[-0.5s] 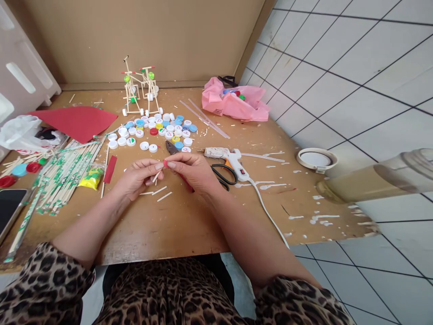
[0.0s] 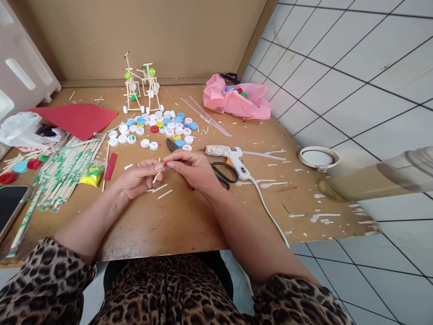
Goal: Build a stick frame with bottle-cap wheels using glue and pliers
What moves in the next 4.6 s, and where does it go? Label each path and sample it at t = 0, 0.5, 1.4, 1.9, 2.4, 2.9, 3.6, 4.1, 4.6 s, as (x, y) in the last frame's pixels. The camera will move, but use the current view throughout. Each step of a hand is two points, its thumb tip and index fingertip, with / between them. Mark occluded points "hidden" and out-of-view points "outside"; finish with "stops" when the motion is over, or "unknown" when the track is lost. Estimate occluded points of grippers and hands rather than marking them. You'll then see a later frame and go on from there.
short wooden stick: (158, 174) (163, 163) (162, 165) (161, 163) (159, 164) (158, 164) (156, 162) stops
left hand: (166, 166)/(160, 171) (169, 165)/(166, 166) (169, 168)/(164, 168) (167, 165)/(163, 163) (167, 170)/(166, 162) (169, 169)/(165, 163) (170, 162)/(162, 162) (166, 162)/(159, 161) (164, 161)/(159, 161)
right hand: (163, 162)/(164, 163) (168, 162)/(167, 162) (165, 164)/(169, 163) (165, 164)/(166, 162) (167, 162)/(169, 161) (165, 163)/(169, 161) (169, 158)/(170, 153) (234, 155)/(236, 157) (231, 163)/(236, 164)

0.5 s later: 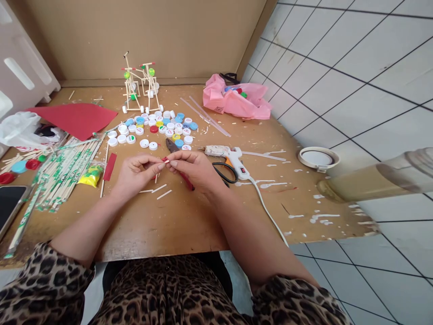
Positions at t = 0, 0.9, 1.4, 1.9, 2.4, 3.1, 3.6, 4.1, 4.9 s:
short wooden stick: (162, 163) (161, 165) (161, 163) (159, 165) (157, 165) (155, 162) (153, 162) stops
white hot glue gun: (231, 157) (231, 157) (231, 157) (231, 157) (231, 157) (231, 157) (230, 155) (228, 155) (248, 141)
left hand: (168, 165)/(165, 166) (169, 168)/(164, 169) (166, 166)/(162, 164) (166, 170)/(166, 162) (169, 169)/(165, 163) (169, 162)/(162, 162) (166, 162)/(159, 161) (164, 161)/(158, 161) (162, 159)/(157, 159)
right hand: (167, 163)/(166, 162) (165, 164)/(168, 163) (164, 165)/(165, 162) (166, 162)/(169, 161) (165, 163)/(169, 161) (168, 158)/(169, 153) (233, 155)/(235, 158) (231, 163)/(235, 164) (240, 153)/(249, 150)

